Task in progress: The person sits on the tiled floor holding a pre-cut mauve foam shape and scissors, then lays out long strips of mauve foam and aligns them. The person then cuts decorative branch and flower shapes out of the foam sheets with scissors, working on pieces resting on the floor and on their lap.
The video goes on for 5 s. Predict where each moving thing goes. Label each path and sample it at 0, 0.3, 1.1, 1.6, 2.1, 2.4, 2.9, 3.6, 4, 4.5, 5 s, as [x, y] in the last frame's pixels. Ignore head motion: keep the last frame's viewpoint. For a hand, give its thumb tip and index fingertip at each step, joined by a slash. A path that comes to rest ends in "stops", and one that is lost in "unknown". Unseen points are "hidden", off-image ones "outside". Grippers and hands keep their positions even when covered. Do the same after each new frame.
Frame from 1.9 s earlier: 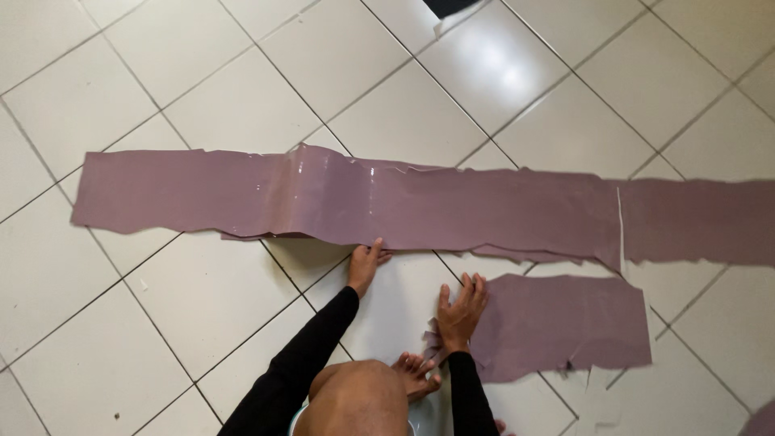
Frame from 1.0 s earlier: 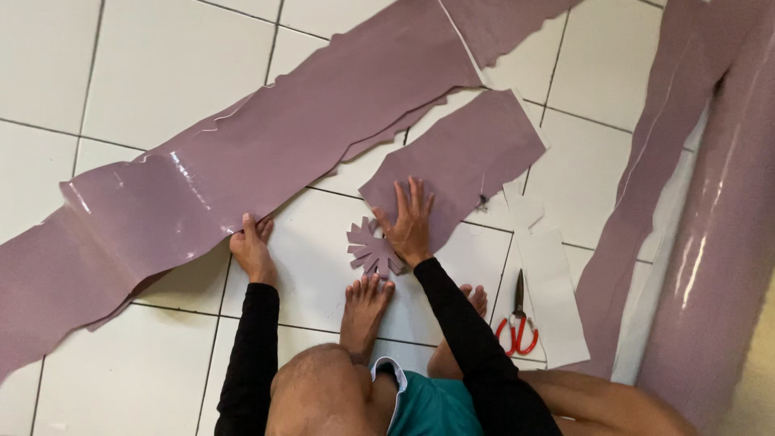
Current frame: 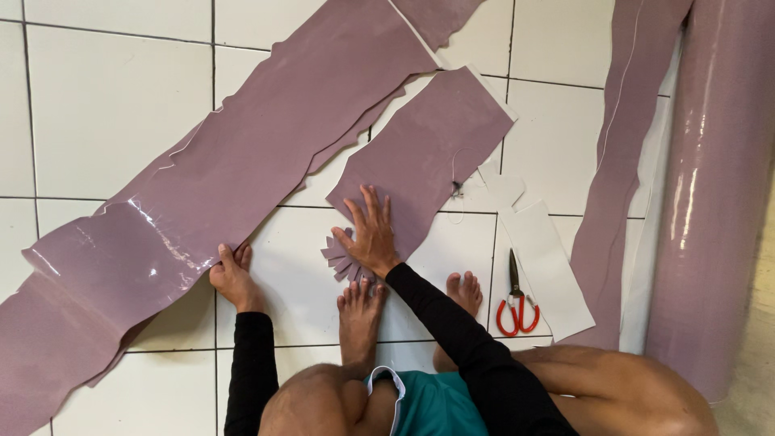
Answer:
red-handled scissors: [516, 297] [516, 297] [506, 306] [505, 312] [473, 249] [390, 208] [367, 199] [355, 201] [360, 194] [372, 179] [399, 189]
short mauve sheet with white edge: [424, 155] [424, 155] [425, 113] [302, 128] [321, 105] [307, 105] [302, 138] [302, 171] [307, 171] [271, 176] [219, 194]
long creased glossy mauve strip: [194, 206] [151, 225] stops
left hand: [237, 235]/[246, 235] [267, 236]/[270, 237] [384, 142]/[378, 136] [331, 162]/[337, 163] [338, 155]/[343, 154] [338, 162]/[342, 159] [330, 183]/[336, 181] [310, 210]/[314, 206] [316, 214]/[325, 211] [301, 218]/[302, 210] [267, 222]/[268, 214]
right hand: [329, 226]/[345, 194] [359, 203]/[372, 186] [497, 309]/[513, 296] [505, 337]/[503, 298] [460, 261]/[471, 249] [386, 210]/[376, 207] [365, 196]/[363, 216] [361, 193]/[351, 222] [361, 189]/[353, 214] [375, 171]/[372, 199] [381, 193]/[397, 196]

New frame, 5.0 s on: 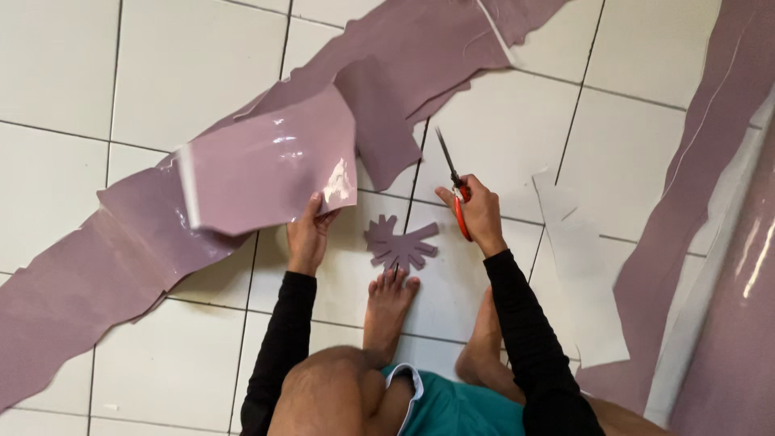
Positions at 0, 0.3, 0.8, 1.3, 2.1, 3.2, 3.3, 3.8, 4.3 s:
red-handled scissors: [457, 184] [415, 197] [408, 226] [455, 158] [536, 162] [459, 184] [460, 182] [459, 180] [413, 173]
short mauve sheet with white edge: [272, 163] [310, 173] [256, 183] [265, 192] [347, 197] [34, 74] outside [95, 219] [257, 145]
mauve flower-shaped cutout: [400, 245] [400, 245] [391, 243] [436, 175] [513, 156] [438, 195] [436, 191] [436, 181] [392, 177]
small mauve offcut: [379, 125] [418, 136] [436, 150] [431, 141] [512, 123] [439, 169] [438, 166] [436, 161] [387, 161]
long creased glossy mauve strip: [170, 218] [170, 218] [170, 218] [170, 218] [170, 218] [172, 9] [128, 2] [125, 84] [125, 84]
long mauve strip with white back: [521, 17] [521, 17] [521, 17] [521, 17] [521, 17] [521, 17] [521, 17] [521, 17] [350, 128]
left hand: [316, 199]/[318, 191] [324, 215]/[323, 207] [296, 210]/[305, 206] [310, 228]/[320, 228] [340, 246]/[343, 245] [23, 60]/outside [53, 76]/[19, 73] [197, 241]/[155, 248] [158, 317]/[116, 361]
right hand: [436, 186]/[450, 191] [419, 189]/[404, 206] [396, 237]/[408, 215] [435, 180]/[454, 163] [511, 160]/[529, 147] [442, 186]/[461, 175] [440, 184]/[460, 173] [439, 182]/[459, 178] [400, 184]/[417, 170]

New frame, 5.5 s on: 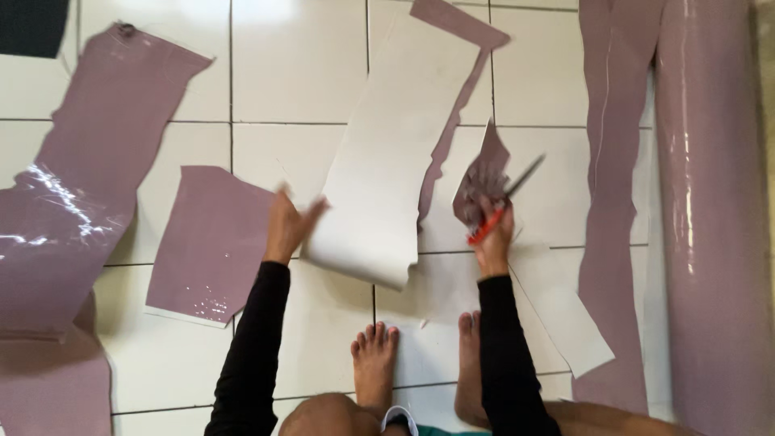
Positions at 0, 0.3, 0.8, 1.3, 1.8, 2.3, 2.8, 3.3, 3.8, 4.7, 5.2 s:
red-handled scissors: [503, 203] [440, 188] [569, 196] [616, 307] [580, 295] [631, 197] [286, 207] [205, 312] [154, 293] [95, 340] outside
short mauve sheet with white edge: [212, 246] [212, 246] [212, 246] [212, 246] [212, 246] [212, 246] [212, 246] [212, 246] [186, 249] [95, 289] [32, 339]
mauve flower-shaped cutout: [482, 191] [414, 188] [552, 203] [660, 284] [660, 284] hidden hidden hidden hidden hidden hidden
small mauve offcut: [484, 172] [424, 175] [550, 186] [656, 267] [656, 267] [656, 267] hidden hidden hidden hidden hidden
long mauve strip with white back: [387, 151] [405, 147] [509, 175] [633, 246] [633, 246] [633, 246] hidden hidden hidden hidden hidden
white notched scrap strip: [563, 309] [563, 309] [528, 293] [496, 279] [596, 236] hidden hidden hidden hidden hidden hidden
left hand: [332, 202]/[299, 183] [371, 209]/[343, 194] [498, 228]/[496, 232] [529, 245]/[525, 249] [598, 267]/[589, 259] [460, 297]/[462, 285] [237, 335]/[221, 333] [132, 372]/[79, 397] [96, 405]/[47, 420] [130, 407]/[81, 406] outside
right hand: [480, 195]/[489, 187] [424, 184]/[442, 178] [552, 215]/[573, 196] [596, 302]/[620, 300] [582, 286]/[600, 283] [602, 195]/[623, 196] [282, 227]/[288, 203] [203, 313]/[186, 296] [155, 311]/[152, 292] [94, 349]/[98, 339] outside

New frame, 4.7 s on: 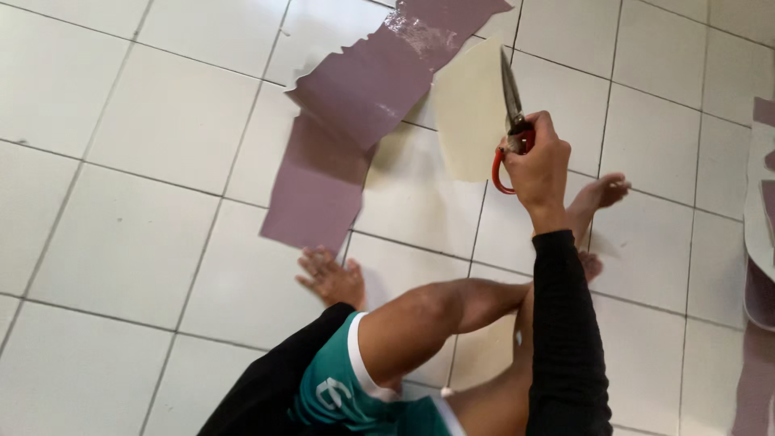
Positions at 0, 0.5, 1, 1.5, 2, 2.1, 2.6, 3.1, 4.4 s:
red-handled scissors: [516, 126] [446, 110] [319, 110] [257, 241] [306, 232] [326, 240] [330, 272] [316, 250] [308, 179]
short mauve sheet with white edge: [470, 111] [412, 134] [281, 133] [252, 240] [288, 194] [305, 201] [340, 193] [303, 225] outside
long creased glossy mauve strip: [357, 97] [357, 97] [357, 97] [357, 97] [357, 97] [357, 97] [357, 97] [357, 97] [202, 189]
light pink foam strip: hidden outside outside outside outside [3, 407] outside stops
left hand: [351, 260]/[318, 244] [255, 271]/[239, 245] [170, 368]/[153, 343] [52, 348]/[6, 346] [93, 373]/[55, 381] [89, 370]/[58, 383] [113, 249]/[119, 237] [258, 227]/[222, 205] outside
right hand: [503, 136]/[520, 125] [445, 116]/[452, 109] [322, 130]/[321, 120] [251, 253]/[262, 241] [293, 230]/[310, 231] [313, 236]/[329, 241] [313, 258]/[324, 262] [292, 250]/[320, 241] [290, 176]/[323, 152]

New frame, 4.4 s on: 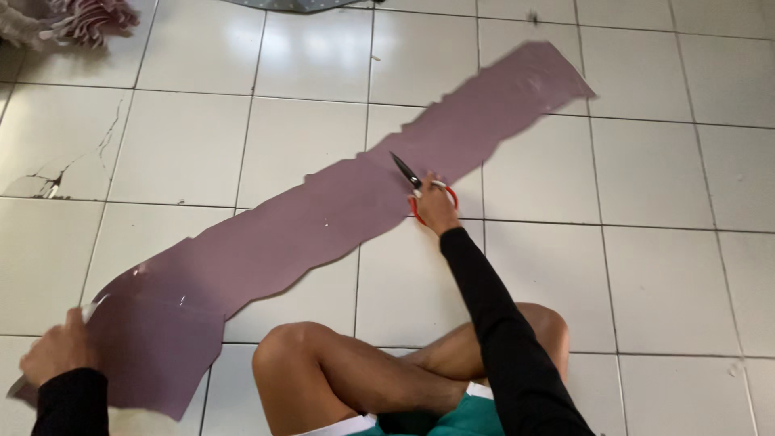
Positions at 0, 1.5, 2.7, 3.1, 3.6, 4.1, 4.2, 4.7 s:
red-handled scissors: [420, 188] [604, 306] [471, 303] [453, 307] [491, 332] [499, 380] [503, 381] [448, 435]
short mauve sheet with white edge: [151, 339] [425, 249] [431, 265] [421, 284] [439, 270] [417, 302] [418, 312] [402, 280]
long creased glossy mauve strip: [327, 218] [580, 345] [597, 378] stops
left hand: [78, 320]/[77, 315] [363, 256]/[346, 251] [388, 286]/[363, 261] [377, 310]/[359, 294] [392, 292]/[384, 275] [356, 373]/[337, 338] [361, 383]/[354, 352] [347, 354]/[344, 334]
right hand: [403, 188]/[429, 160] [577, 303]/[601, 299] [452, 304]/[471, 283] [437, 305]/[455, 286] [480, 325]/[479, 323] [468, 372]/[475, 372] [467, 376]/[480, 376] outside/[432, 424]

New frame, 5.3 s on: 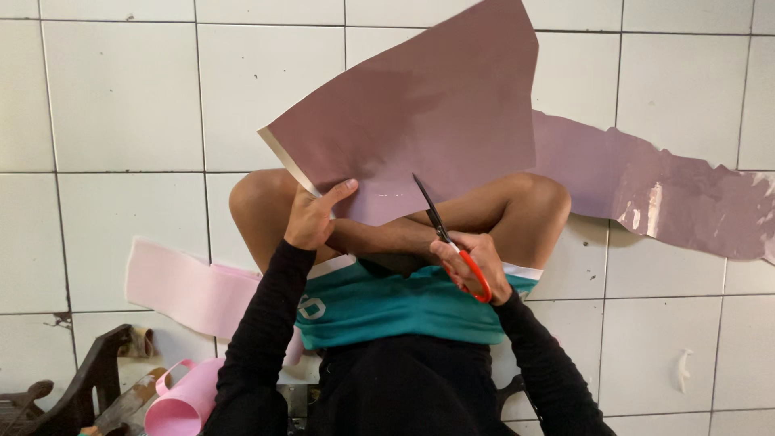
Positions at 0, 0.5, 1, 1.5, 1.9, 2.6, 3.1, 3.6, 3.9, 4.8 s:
red-handled scissors: [447, 240] [453, 230] [457, 237] [450, 238] [450, 230] [454, 249] [455, 237] [444, 254] [446, 256] [455, 240]
short mauve sheet with white edge: [409, 119] [437, 128] [436, 136] [408, 132] [410, 146] [417, 160] [426, 180] [383, 186] [395, 196] [401, 194]
left hand: [351, 185]/[346, 166] [388, 222]/[386, 197] [358, 190]/[357, 165] [355, 186]/[355, 170] [366, 200]/[362, 179] [378, 182]/[383, 166] [381, 200]/[379, 155] [361, 187]/[372, 141] [364, 195]/[383, 152] [379, 196]/[381, 164]
right hand: [436, 244]/[440, 259] [444, 230]/[437, 250] [453, 242]/[444, 250] [444, 247]/[440, 260] [445, 239]/[441, 256] [455, 251]/[446, 250] [452, 255]/[445, 244] [445, 266]/[435, 273] [446, 265]/[428, 263] [452, 255]/[436, 261]

